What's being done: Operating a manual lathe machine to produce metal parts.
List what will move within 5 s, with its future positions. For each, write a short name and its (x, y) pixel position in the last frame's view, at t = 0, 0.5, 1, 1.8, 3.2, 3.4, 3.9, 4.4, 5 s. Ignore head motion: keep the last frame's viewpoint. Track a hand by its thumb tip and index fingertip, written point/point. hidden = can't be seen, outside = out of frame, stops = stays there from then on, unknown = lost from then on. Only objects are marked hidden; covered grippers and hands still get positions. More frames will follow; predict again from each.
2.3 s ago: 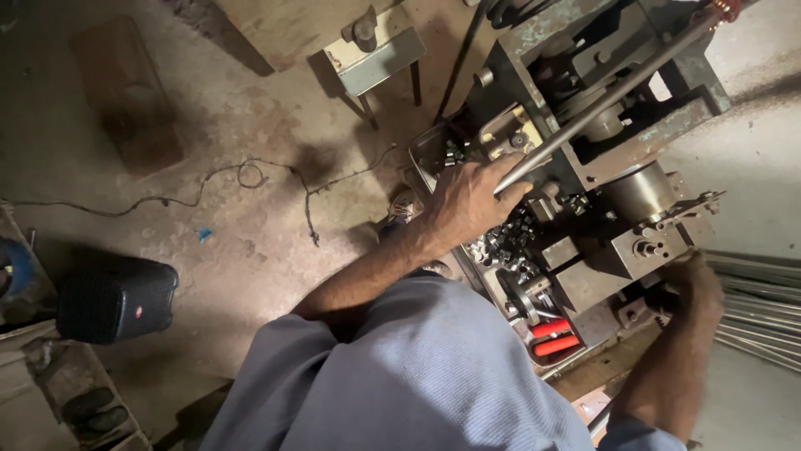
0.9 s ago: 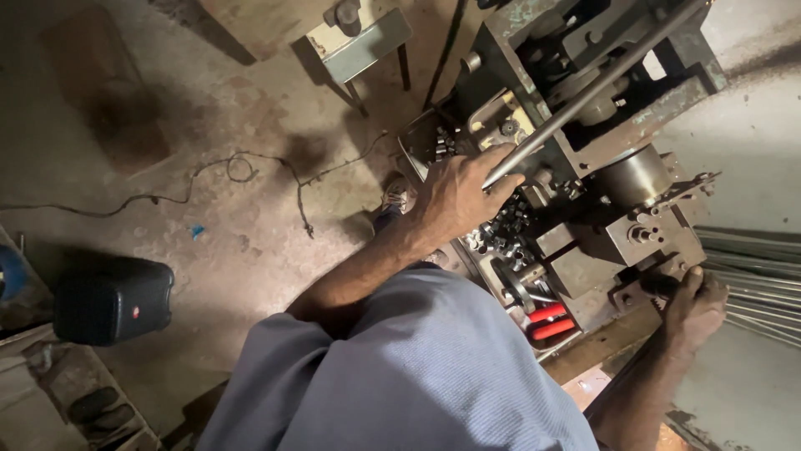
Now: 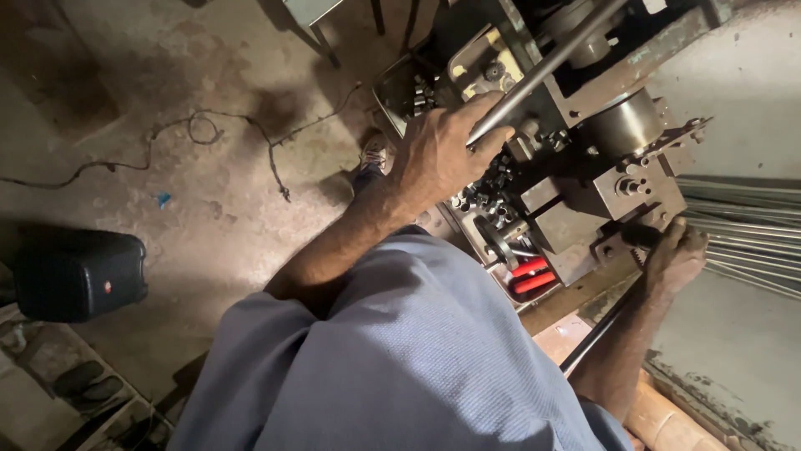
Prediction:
long steel lever with red collar: (563, 53) (565, 55) (572, 52) (570, 53) (573, 53) (574, 53) (573, 53) (580, 51) (580, 51)
right hand: (682, 221)/(683, 226) (682, 226)/(679, 233) (683, 235)/(681, 234) stops

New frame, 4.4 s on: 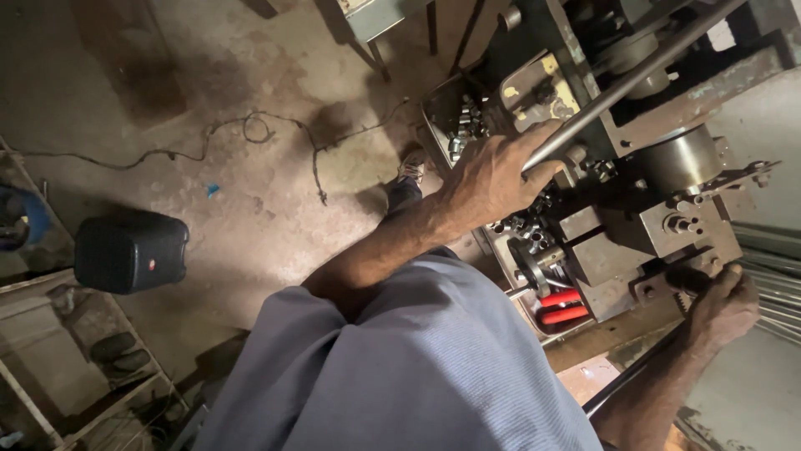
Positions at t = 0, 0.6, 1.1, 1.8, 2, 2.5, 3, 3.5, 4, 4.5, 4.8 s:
long steel lever with red collar: (633, 79) (633, 79) (630, 81) (631, 83) (621, 97) (586, 145) (608, 97) (548, 3) (568, 12) (575, 24) (557, 29)
steel feed lever with round hub: (638, 366) (634, 364) (633, 365) (629, 363) (625, 362) (627, 335) (636, 320) (636, 330) (635, 330) (616, 353) (604, 358)
left hand: (558, 169)/(556, 120) (557, 169)/(556, 116) (557, 170)/(560, 110) (559, 169)/(563, 114) (566, 169)/(573, 108) (551, 200)/(567, 152) (524, 179)/(522, 139) (352, 27)/(376, 16) (387, 36)/(383, 27) (390, 77)/(396, 42) (386, 75)/(395, 50)
right hand: (734, 275)/(728, 273) (732, 273)/(724, 273) (732, 269)/(725, 269) (730, 266)/(723, 265) (736, 259)/(733, 260) (736, 247)/(731, 247) (735, 255)/(730, 259) (733, 257)/(730, 257) (736, 258)/(739, 257) (723, 253)/(729, 260) (712, 259)/(711, 265)

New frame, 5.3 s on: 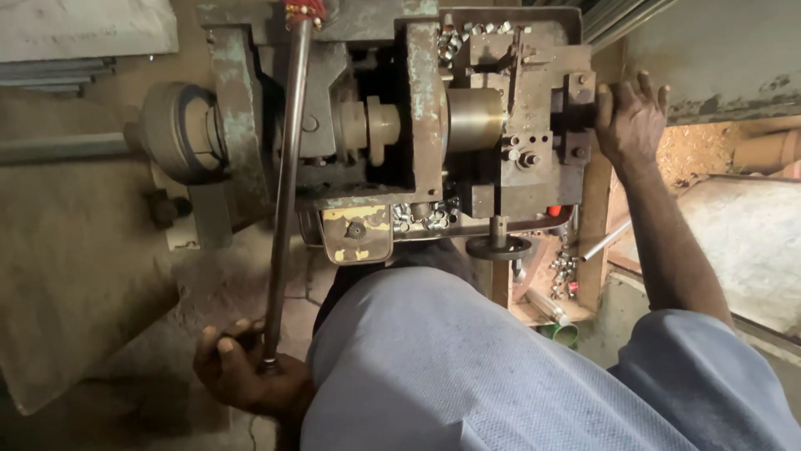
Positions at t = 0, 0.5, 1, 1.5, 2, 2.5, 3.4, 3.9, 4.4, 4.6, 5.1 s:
long steel lever with red collar: (287, 185) (263, 175) (242, 259) (257, 183) (262, 166) (262, 159) (266, 149) (260, 137) stops
steel feed lever with round hub: (632, 207) (632, 229) (623, 190) (628, 189) (624, 190) (626, 183) (641, 179) stops
left hand: (243, 339)/(222, 342) (197, 351)/(173, 341) (213, 303)/(192, 308) (274, 243)/(242, 223) (279, 232)/(248, 211) (280, 231)/(253, 213) (272, 232)/(253, 215) (266, 238)/(251, 219) stops
right hand: (602, 92)/(608, 90) (593, 90)/(599, 88) (566, 69)/(575, 64) (591, 72)/(594, 70) (590, 82)/(598, 80) (589, 78)/(595, 74) (601, 71)/(611, 66) (607, 68)/(618, 61) (609, 68)/(624, 53) (608, 71)/(617, 61) (606, 63)/(620, 61)

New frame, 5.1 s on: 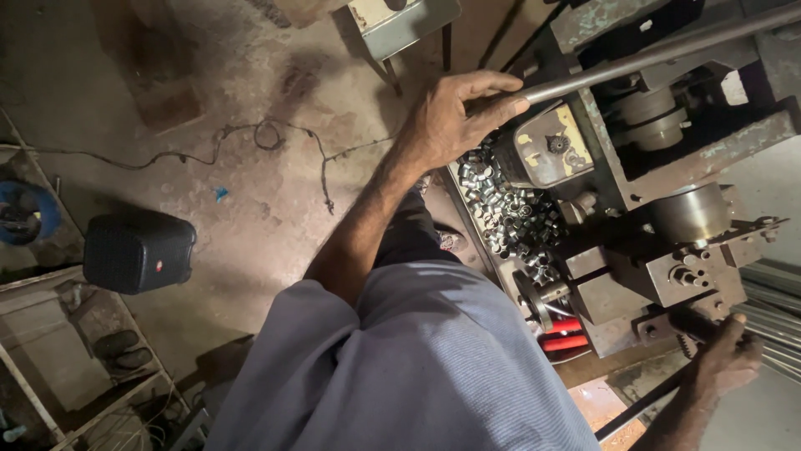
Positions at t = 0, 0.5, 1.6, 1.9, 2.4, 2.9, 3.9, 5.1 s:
long steel lever with red collar: (651, 59) (648, 59) (646, 66) (643, 69) (644, 70) (641, 76) (580, 56) (550, 9)
steel feed lever with round hub: (647, 401) (646, 399) (638, 404) (636, 403) (634, 404) (635, 405) (685, 371) (666, 388)
left hand: (519, 111)/(517, 89) (519, 111)/(517, 89) (519, 114)/(519, 91) (519, 115)/(518, 92) (516, 118)/(516, 95) (512, 118)/(515, 95) (440, 65)/(430, 30) (403, 30)/outside
right hand: (740, 321)/(739, 330) (734, 326)/(736, 330) (726, 330)/(730, 328) (721, 332)/(723, 332) (723, 330)/(722, 333) (720, 329)/(718, 332) (712, 337)/(733, 340) (584, 355)/(589, 337)

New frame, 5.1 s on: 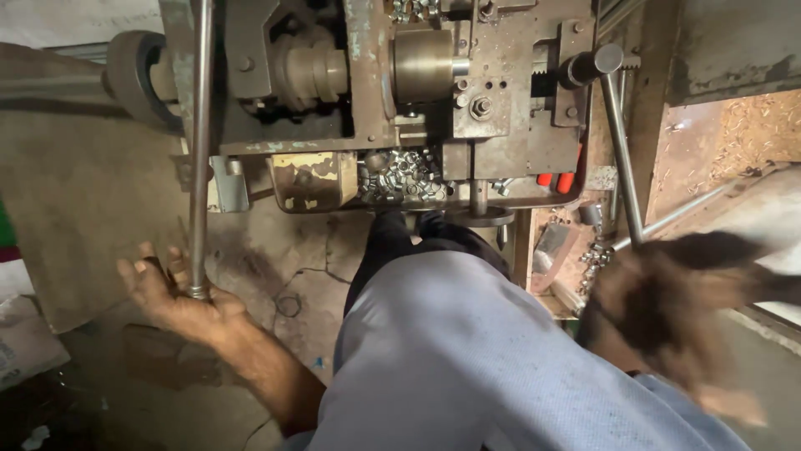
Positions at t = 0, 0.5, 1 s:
left hand: (138, 274)/(116, 264) (148, 285)/(97, 268) (192, 290)/(98, 288)
right hand: (496, 248)/(503, 222) (492, 258)/(510, 254) (483, 236)/(485, 232)

